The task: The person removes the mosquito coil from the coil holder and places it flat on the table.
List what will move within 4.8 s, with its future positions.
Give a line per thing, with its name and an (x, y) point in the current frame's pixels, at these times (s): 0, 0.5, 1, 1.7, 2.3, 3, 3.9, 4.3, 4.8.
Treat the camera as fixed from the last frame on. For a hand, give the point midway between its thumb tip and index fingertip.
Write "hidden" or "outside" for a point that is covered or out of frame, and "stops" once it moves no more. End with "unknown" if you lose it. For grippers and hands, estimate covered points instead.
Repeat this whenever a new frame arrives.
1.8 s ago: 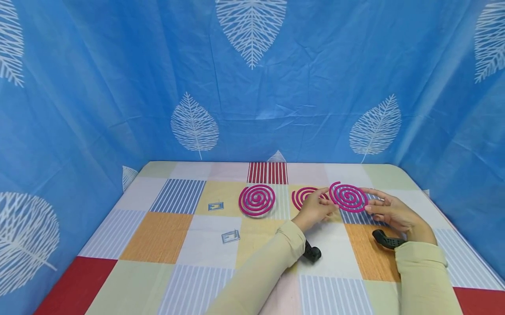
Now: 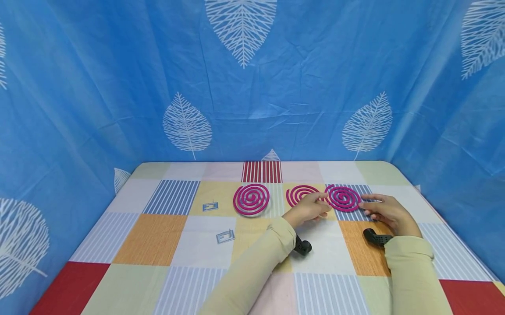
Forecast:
left hand: (333, 203) (330, 198) (322, 187) (306, 187) (284, 187) (260, 188) (237, 183) (233, 188) (231, 194)
right hand: (364, 202) (366, 202) (357, 190) (344, 183) (328, 182) (310, 187) (292, 196) (283, 195) (275, 194)

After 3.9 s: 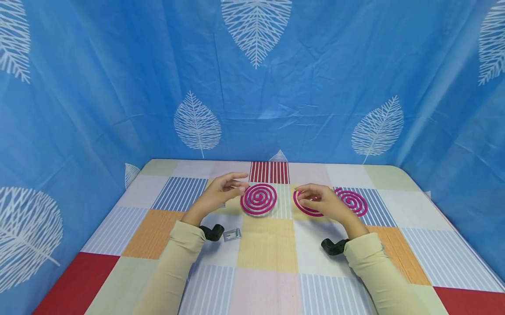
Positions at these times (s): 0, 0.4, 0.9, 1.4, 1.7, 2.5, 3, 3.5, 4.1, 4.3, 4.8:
pink spiral mosquito coil: (259, 199) (259, 199) (259, 199) (259, 199) (258, 198) (257, 197) (258, 194) (259, 186) (264, 181) (266, 181) (272, 187)
left hand: (246, 183) (242, 187) (239, 193) (241, 197) (241, 198) (243, 198) (243, 194) (245, 187) (249, 183) (250, 182) (256, 186)
right hand: (300, 197) (292, 196) (283, 195) (278, 196) (276, 197) (276, 196) (276, 195) (279, 187) (283, 182) (286, 181) (292, 186)

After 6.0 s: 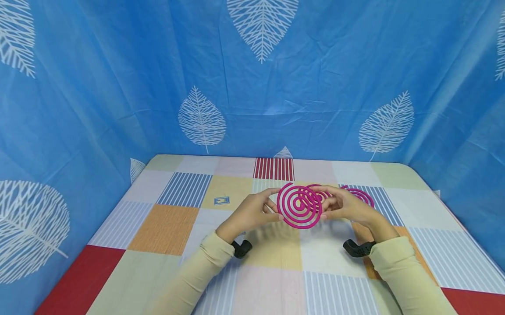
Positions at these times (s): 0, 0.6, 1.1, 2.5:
pink spiral mosquito coil: (300, 206) (310, 214) (316, 221) (322, 235)
left hand: (285, 204) (294, 212) (301, 219) (304, 234)
right hand: (316, 203) (326, 211) (334, 216) (339, 228)

